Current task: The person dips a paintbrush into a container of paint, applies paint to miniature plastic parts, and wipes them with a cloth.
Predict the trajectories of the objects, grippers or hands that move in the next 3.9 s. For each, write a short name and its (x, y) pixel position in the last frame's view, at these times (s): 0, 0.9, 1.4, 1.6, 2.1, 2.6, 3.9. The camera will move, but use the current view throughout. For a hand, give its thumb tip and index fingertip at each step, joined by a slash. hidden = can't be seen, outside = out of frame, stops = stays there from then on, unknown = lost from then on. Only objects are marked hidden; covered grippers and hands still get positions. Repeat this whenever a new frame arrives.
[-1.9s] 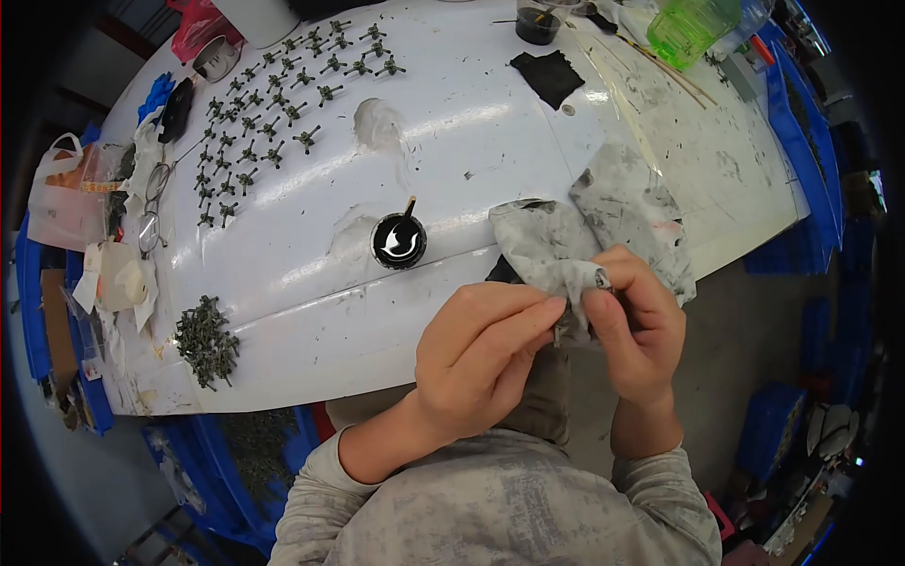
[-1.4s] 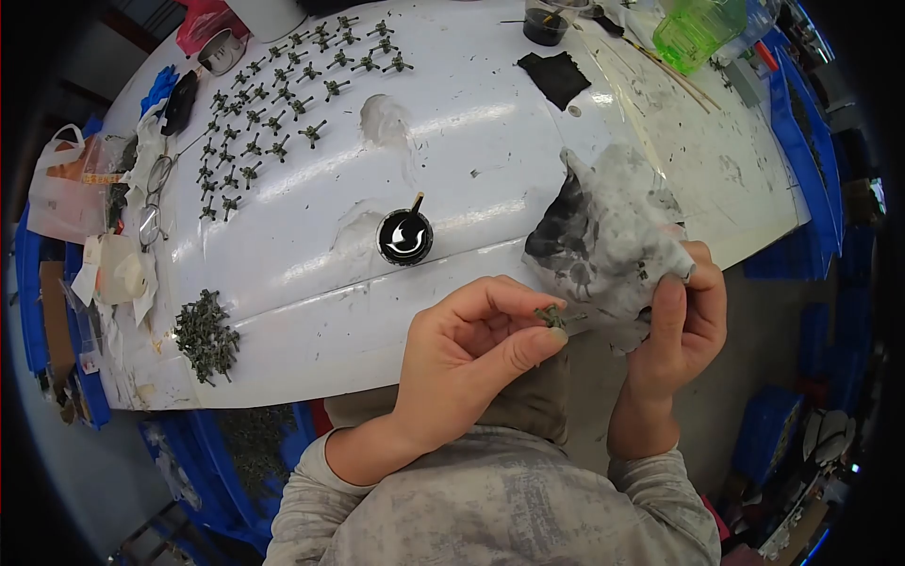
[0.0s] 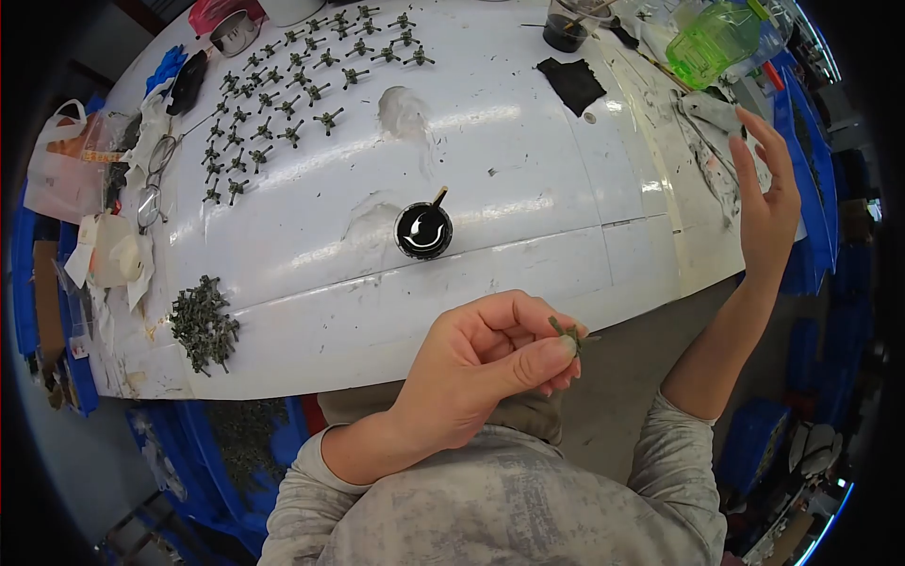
small green plastic miniature: (570, 337) (394, 353) (254, 281) stops
thin paintbrush with gold ferrule: (583, 14) (583, 14) (583, 14) outside outside outside (749, 120)
left hand: (559, 356)/(567, 336) (393, 369)/(388, 336) (263, 300)/(250, 273) (259, 300)/(239, 267) (265, 328)/(251, 300) (261, 334)/(256, 311) (253, 333)/(248, 315)
right hand: (735, 141)/(740, 121) (511, 212)/(495, 188) (615, 51)/(600, 40) outside outside outside (777, 117)/(765, 126)

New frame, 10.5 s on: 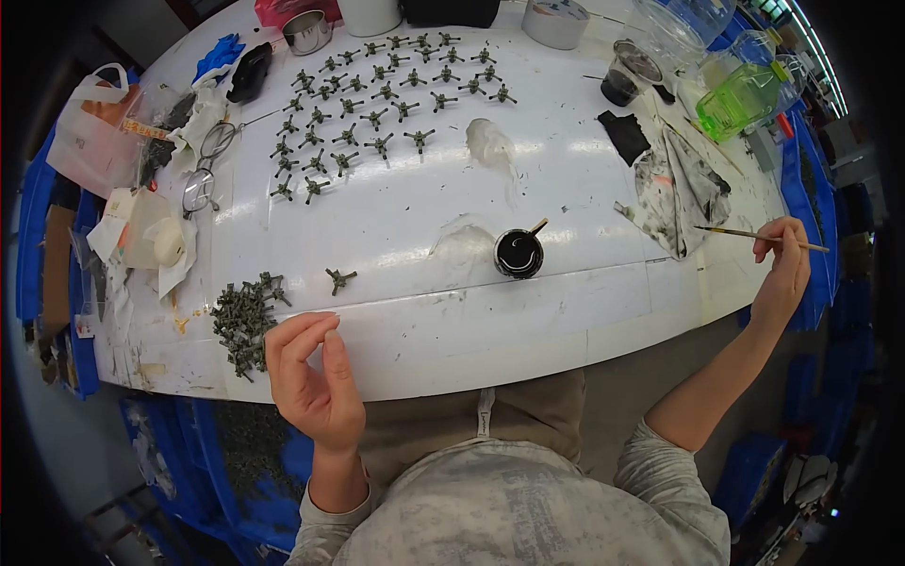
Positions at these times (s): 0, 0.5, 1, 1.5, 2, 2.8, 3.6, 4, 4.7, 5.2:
small green plastic miniature: (339, 279) (339, 279) (339, 279) (339, 279) (339, 279) (339, 279) (417, 320) (470, 372) (494, 412) (489, 420)
thin paintbrush with gold ferrule: (764, 236) (720, 259) (731, 217) (761, 252) (770, 245) (684, 231) (663, 298) (625, 341) (584, 359) (592, 347)
left hand: (336, 340)/(336, 323) (339, 339)/(339, 322) (364, 346)/(367, 333) (338, 346)/(343, 333) (373, 327)/(363, 303) (339, 301)/(313, 264) (423, 334)/(405, 308) (484, 404)/(473, 362) (502, 435)/(490, 401) (500, 430)/(484, 400)
right hand: (783, 227)/(766, 231) (773, 237)/(756, 254) (786, 233)/(764, 233) (773, 240)/(757, 239) (797, 258)/(781, 246) (717, 224)/(697, 227) (692, 281)/(668, 287) (677, 344)/(648, 338) (613, 345)/(596, 350) (630, 330)/(608, 338)

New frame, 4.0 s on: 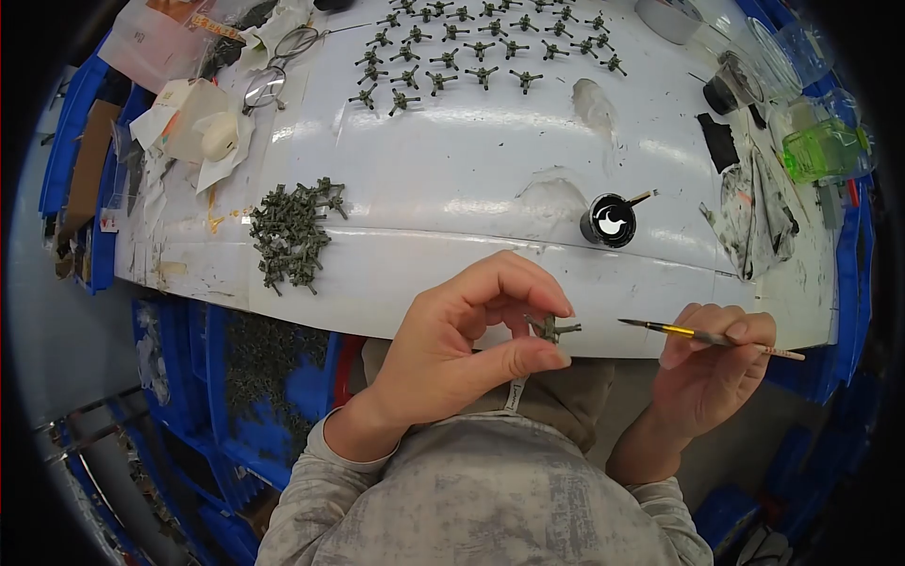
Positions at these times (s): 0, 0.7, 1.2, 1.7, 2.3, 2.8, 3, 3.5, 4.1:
small green plastic miniature: (550, 331) (561, 383) (556, 390) (546, 368) (554, 375) (560, 381) (562, 383) (537, 372) (483, 319)
thin paintbrush with gold ferrule: (713, 338) (675, 345) (685, 334) (699, 333) (698, 315) (702, 307) (701, 306) (699, 318) (838, 218)
left hand: (560, 371)/(559, 320) (564, 410)/(565, 369) (567, 405)/(562, 365) (550, 386)/(551, 353) (578, 403)/(573, 393) (571, 372)/(559, 357) (573, 390)/(562, 364) (561, 385)/(549, 351) (503, 340)/(496, 307)
right hand: (759, 354)/(734, 341) (708, 337)/(689, 338) (726, 325)/(702, 328) (736, 326)/(710, 328) (743, 307)/(716, 308) (749, 297)/(720, 300) (748, 298)/(720, 300) (742, 310)/(721, 312) (837, 214)/(827, 188)

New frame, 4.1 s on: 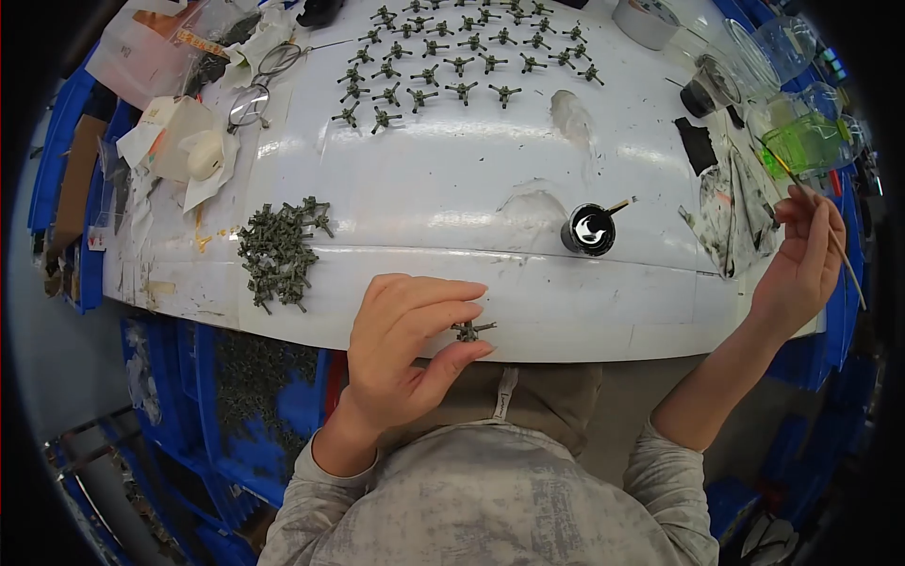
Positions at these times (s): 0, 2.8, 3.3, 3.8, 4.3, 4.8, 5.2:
small green plastic miniature: (470, 331) hidden (451, 314) (452, 313) (470, 319) (504, 353) (493, 368)
thin paintbrush with gold ferrule: (817, 212) (788, 177) (794, 185) (797, 191) (816, 229) (646, 388) (632, 364)
right hand: (816, 208)/(805, 184) (790, 173)/(781, 169) (802, 188)/(795, 180) (799, 187)/(790, 180) (850, 260)/(837, 224) (675, 415)/(691, 399) (531, 377)/(559, 388)

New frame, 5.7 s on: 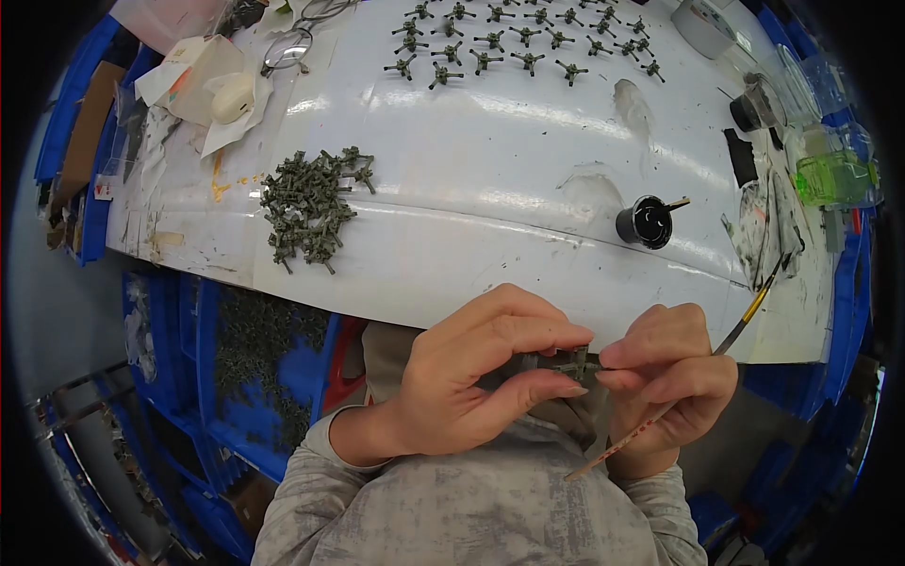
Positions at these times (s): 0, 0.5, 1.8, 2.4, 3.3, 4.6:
small green plastic miniature: (578, 366) (568, 367) (563, 321) (554, 270) (564, 282) (578, 292)
thin paintbrush with gold ferrule: (700, 368) (792, 385) (780, 295) (752, 264) (757, 261) (745, 270)
left hand: (569, 390)/(579, 337) (557, 381)/(571, 346) (556, 344)/(565, 302) (544, 285)/(557, 259) (553, 297)/(561, 276) (563, 300)/(568, 290)
right hand: (585, 382)/(627, 413) (783, 458)/(807, 388) (803, 303)/(769, 280) (734, 243)/(714, 238) (744, 240)/(714, 234) (774, 274)/(737, 265)

